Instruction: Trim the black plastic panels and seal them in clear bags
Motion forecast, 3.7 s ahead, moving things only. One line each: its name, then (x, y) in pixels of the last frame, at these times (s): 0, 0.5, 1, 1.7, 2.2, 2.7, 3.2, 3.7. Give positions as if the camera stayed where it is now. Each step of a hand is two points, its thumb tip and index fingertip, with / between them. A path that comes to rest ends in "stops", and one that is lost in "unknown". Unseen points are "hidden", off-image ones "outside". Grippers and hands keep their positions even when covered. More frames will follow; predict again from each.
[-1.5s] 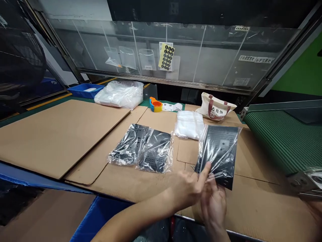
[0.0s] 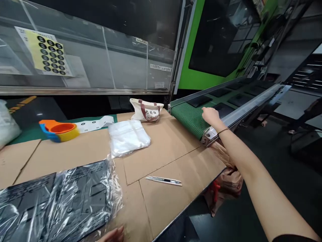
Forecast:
black perforated plastic panel: (222, 110) (223, 109) (183, 118) (146, 216) (148, 226) (145, 222) (143, 227) (140, 220)
right hand: (201, 113)/(202, 111) (212, 108)/(209, 106) (199, 129)/(188, 120) (169, 176)/(168, 159) (171, 178)/(165, 172) (171, 177)/(166, 178) (171, 174)/(161, 179) (168, 174)/(162, 180)

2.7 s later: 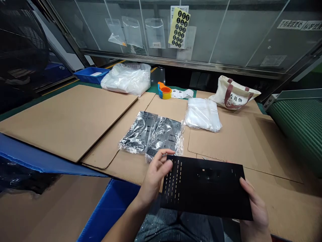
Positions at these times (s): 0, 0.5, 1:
left hand: (173, 159)/(173, 154) (171, 155)/(173, 159) (182, 176)/(178, 151)

